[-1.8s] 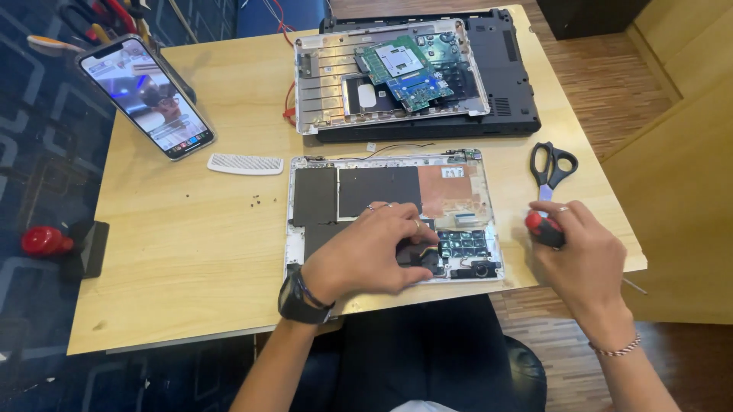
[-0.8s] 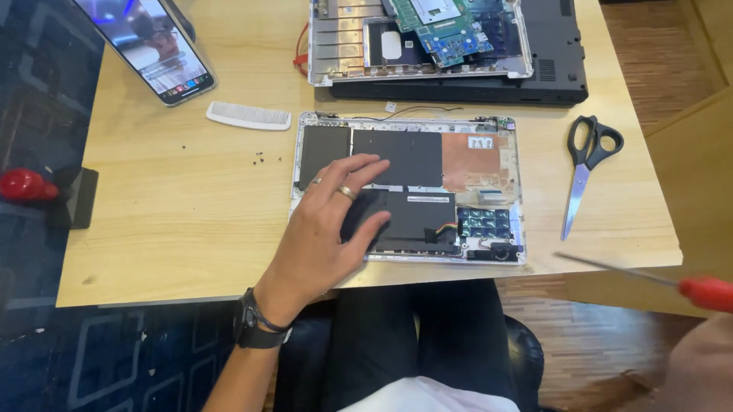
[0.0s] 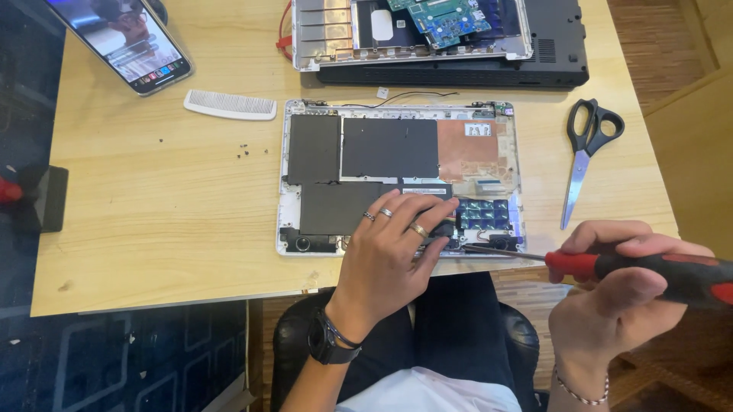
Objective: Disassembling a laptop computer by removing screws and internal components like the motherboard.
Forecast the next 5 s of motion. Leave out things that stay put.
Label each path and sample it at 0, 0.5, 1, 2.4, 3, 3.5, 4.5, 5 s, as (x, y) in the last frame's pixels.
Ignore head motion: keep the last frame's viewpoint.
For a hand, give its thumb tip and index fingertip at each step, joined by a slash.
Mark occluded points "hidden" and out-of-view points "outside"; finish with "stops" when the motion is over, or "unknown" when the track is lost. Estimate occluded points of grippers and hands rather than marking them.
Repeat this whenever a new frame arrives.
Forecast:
red and black screwdriver: (590, 267) (585, 260) (538, 245) (509, 246) (520, 237) (517, 240) (511, 240) (511, 245)
left hand: (443, 236)/(455, 204) (446, 236)/(456, 207) (492, 246)/(492, 247) (491, 258)/(467, 246) (477, 248)/(477, 238) (477, 248)/(479, 236) (482, 256)/(473, 240) (484, 257)/(471, 245)
right hand: (645, 267)/(635, 242) (628, 249)/(619, 234) (513, 261)/(551, 191) (521, 250)/(509, 206) (541, 238)/(494, 168) (520, 238)/(504, 165) (497, 234)/(553, 190) (508, 235)/(528, 192)

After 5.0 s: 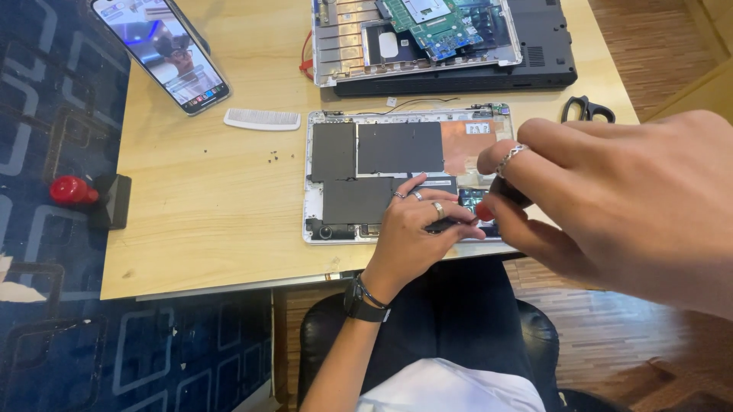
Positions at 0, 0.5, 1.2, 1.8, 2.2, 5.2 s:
left hand: (483, 235)/(471, 225) (479, 229)/(476, 226) (479, 230)/(477, 226) (480, 230)/(476, 224) (480, 230)/(475, 225) (234, 226)/(231, 225)
right hand: (489, 195)/(503, 160) (509, 182)/(524, 157) (504, 181)/(522, 161) (503, 177)/(518, 157) (488, 186)/(509, 148) unknown

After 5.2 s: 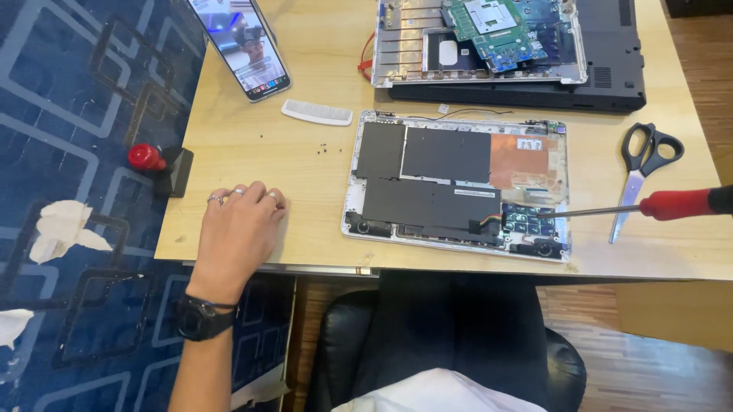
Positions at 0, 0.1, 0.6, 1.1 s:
left hand: (281, 209)/(278, 208) (276, 205)/(273, 205) (272, 212)/(270, 201) (342, 218)/(341, 200)

